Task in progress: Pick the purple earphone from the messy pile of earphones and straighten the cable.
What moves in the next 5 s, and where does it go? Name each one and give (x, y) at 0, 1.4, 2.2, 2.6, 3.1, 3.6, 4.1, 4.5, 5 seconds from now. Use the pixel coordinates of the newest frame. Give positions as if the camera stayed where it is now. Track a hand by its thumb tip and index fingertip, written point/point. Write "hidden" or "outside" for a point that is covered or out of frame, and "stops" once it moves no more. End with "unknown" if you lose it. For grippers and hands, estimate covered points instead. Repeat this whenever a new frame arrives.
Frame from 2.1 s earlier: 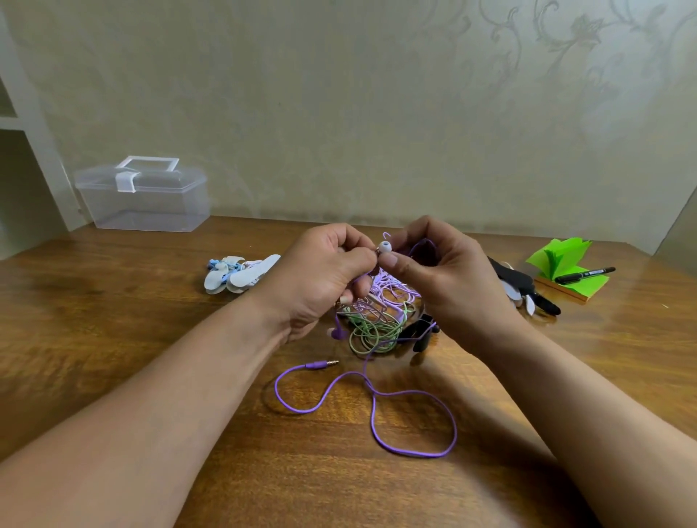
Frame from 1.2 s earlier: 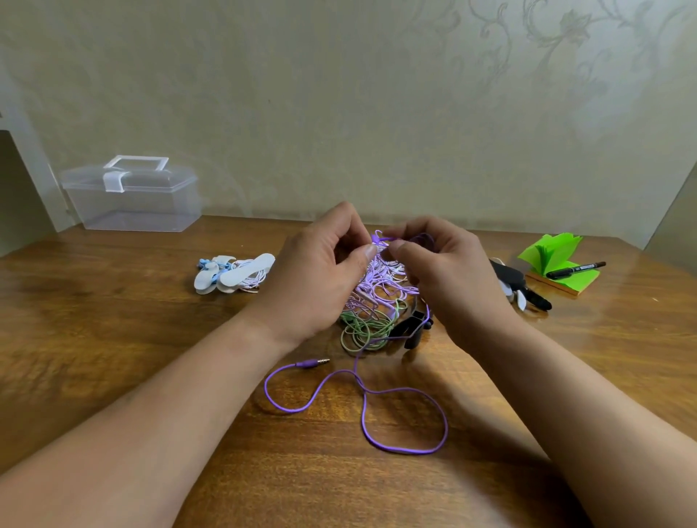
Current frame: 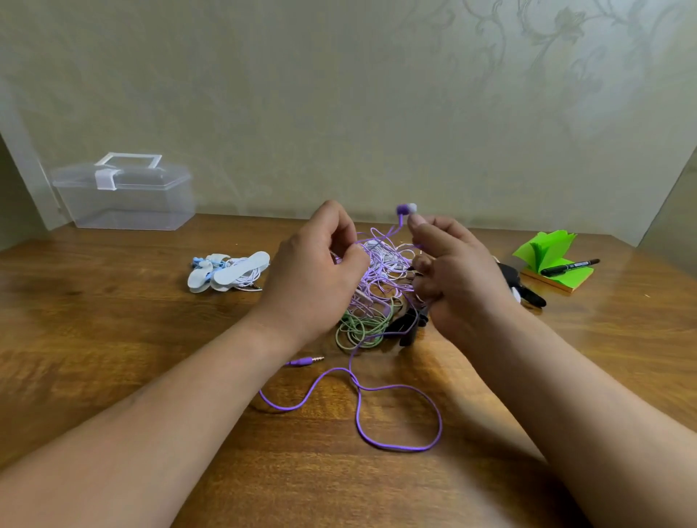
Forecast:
purple earphone: (356, 380) (366, 393) (373, 386) (371, 386) (372, 385) (373, 386) (387, 379) stops
left hand: (357, 246)/(348, 247) (351, 196)/(355, 230) (365, 224)/(353, 251) (359, 233)/(352, 240) (349, 234)/(338, 234) (343, 250)/(330, 248) (390, 262)/(408, 246) (405, 271)/(410, 270) (390, 268)/(394, 281)
right hand: (410, 221)/(418, 229) (449, 181)/(440, 178) (412, 200)/(429, 243) (453, 184)/(470, 223) (457, 191)/(477, 215) (464, 177)/(478, 201) (440, 177)/(479, 228) (417, 189)/(449, 240) (413, 199)/(419, 238)

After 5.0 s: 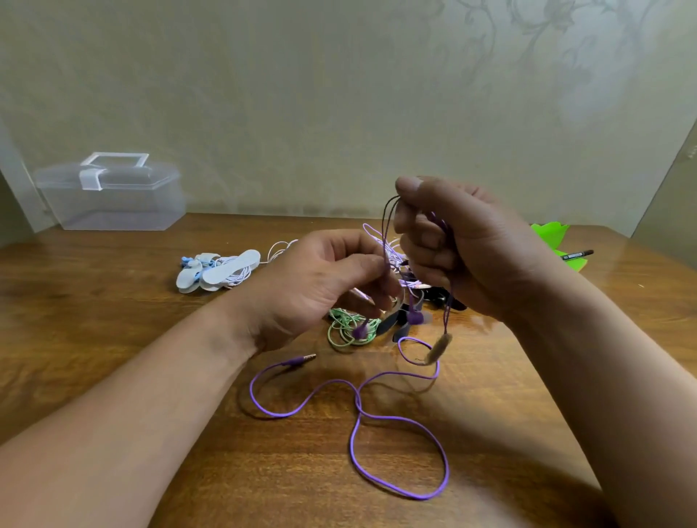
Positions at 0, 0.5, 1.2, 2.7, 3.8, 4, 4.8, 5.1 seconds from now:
left hand: (380, 263)/(384, 277) (350, 241)/(356, 245) (349, 243)/(354, 244) (333, 216)/(312, 254) (369, 279)/(380, 285) (367, 285)/(392, 272) (345, 257)/(364, 216) (368, 268)/(395, 255)
right hand: (401, 191)/(408, 231) (386, 209)/(378, 234) (396, 214)/(406, 221) (447, 170)/(430, 221) (380, 233)/(389, 253) (389, 226)/(394, 247) (361, 258)/(367, 277) (381, 228)/(396, 244)

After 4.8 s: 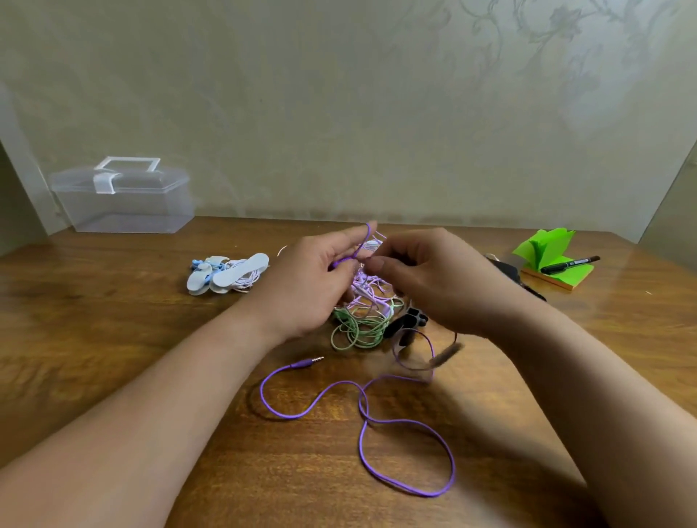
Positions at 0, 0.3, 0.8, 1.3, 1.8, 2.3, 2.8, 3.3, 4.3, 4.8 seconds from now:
purple earphone: (376, 380) (376, 377) (374, 380) (372, 385) (372, 384) (390, 261) (337, 201) (367, 226) (364, 237) (386, 241)
left hand: (353, 261)/(372, 221) (376, 273)/(403, 260) (360, 229)/(383, 200) (353, 250)/(376, 224) (369, 270)/(388, 248) (386, 281)/(411, 264) (345, 220)/(350, 189) (356, 248)/(377, 214) (353, 259)/(371, 230) (380, 262)/(411, 241)
right hand: (369, 263)/(375, 281) (389, 234)/(404, 250) (373, 248)/(353, 249) (375, 263)/(380, 281) (382, 247)/(381, 253) (394, 229)/(390, 237) (340, 271)/(324, 285) (385, 228)/(398, 244) (372, 250)/(389, 270) (388, 222)/(384, 246)

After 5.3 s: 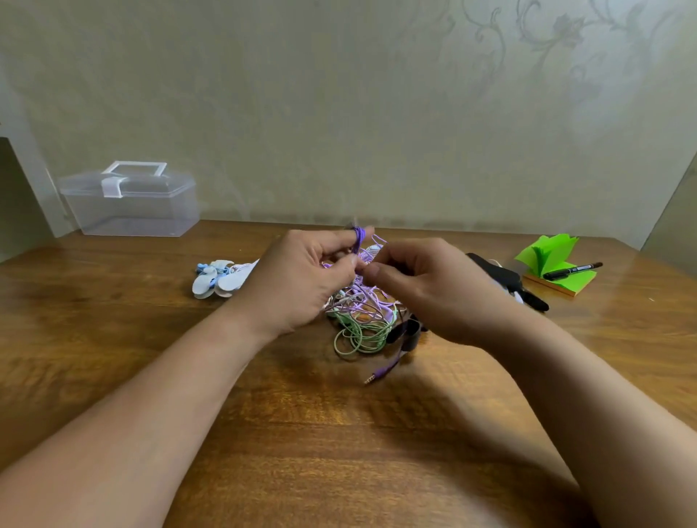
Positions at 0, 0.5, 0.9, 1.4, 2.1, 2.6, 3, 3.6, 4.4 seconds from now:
purple earphone: (358, 240) (389, 270) (324, 193) (346, 224) (395, 281) (350, 220) (378, 274) (367, 226) (363, 228)
left hand: (352, 259)/(370, 232) (379, 287)/(406, 286) (329, 205)/(352, 183) (338, 246)/(358, 230) (384, 292)/(401, 310) (346, 240)/(367, 235) (379, 288)/(399, 284) (370, 241)/(391, 237) (367, 244)/(382, 224)
right hand: (366, 267)/(380, 289) (403, 241)/(411, 261) (365, 268)/(353, 282) (377, 271)/(371, 289) (403, 232)/(402, 258) (366, 274)/(351, 296) (384, 264)/(406, 271) (381, 247)/(377, 260) (366, 259)/(360, 268)

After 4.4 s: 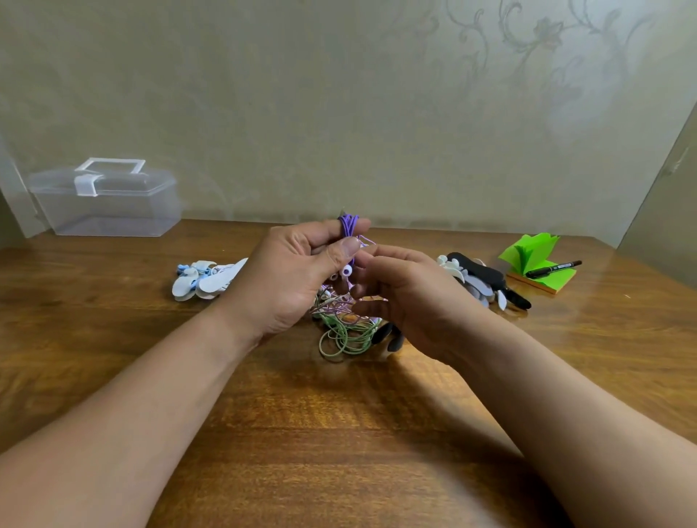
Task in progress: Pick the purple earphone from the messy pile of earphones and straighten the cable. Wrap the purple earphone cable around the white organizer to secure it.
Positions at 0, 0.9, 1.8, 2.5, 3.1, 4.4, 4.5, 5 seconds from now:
purple earphone: (347, 228) (344, 233) (356, 242) (356, 244) (343, 242) (335, 227) stops
white cable organizer: (449, 267) (449, 267) (449, 267) (431, 235) (417, 210) (369, 248) (363, 256) (360, 267)
left hand: (352, 244)/(367, 224) (350, 246)/(367, 238) (360, 257)/(379, 250) (358, 257)/(377, 251) (346, 253)/(364, 256) (331, 235)/(346, 246) stops
right hand: (351, 259)/(345, 269) (420, 330)/(385, 317) (438, 259)/(432, 254) (413, 259)/(413, 266) (436, 215)/(416, 216) (373, 245)/(359, 250) (364, 252)/(343, 263) (357, 260)/(336, 265)

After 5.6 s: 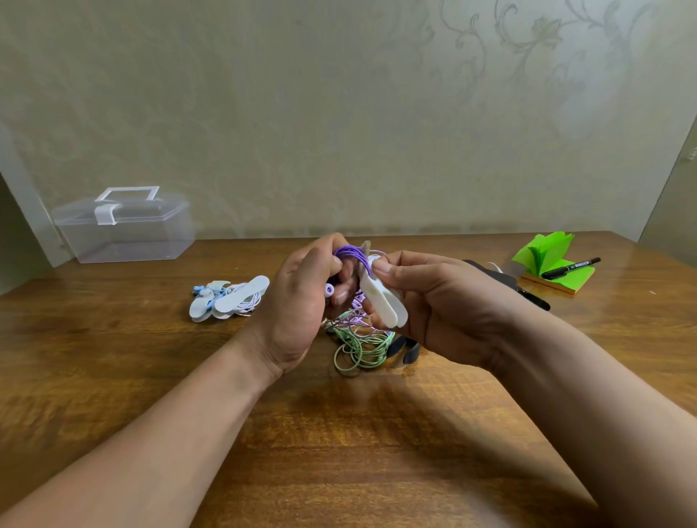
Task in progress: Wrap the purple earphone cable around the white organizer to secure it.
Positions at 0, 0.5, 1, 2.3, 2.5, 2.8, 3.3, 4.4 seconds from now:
purple earphone: (352, 256) (360, 267) (365, 266) (349, 254) (356, 256) (374, 268) (364, 257) (374, 255)
white cable organizer: (382, 297) (382, 299) (392, 277) (383, 271) (387, 276) (390, 262) (394, 266) (382, 279)
left hand: (337, 263)/(342, 281) (347, 269)/(347, 293) (351, 270)/(342, 292) (350, 254)/(353, 250) (351, 256)/(362, 255) (379, 273)/(378, 269) (389, 263)/(376, 265) (375, 257)/(375, 267)
right hand: (372, 272)/(360, 275) (371, 260)/(369, 265) (384, 237)/(386, 250) (383, 231)/(377, 241) (381, 231)/(375, 242) (390, 229)/(383, 245) (385, 242)/(376, 230) (391, 264)/(381, 254)

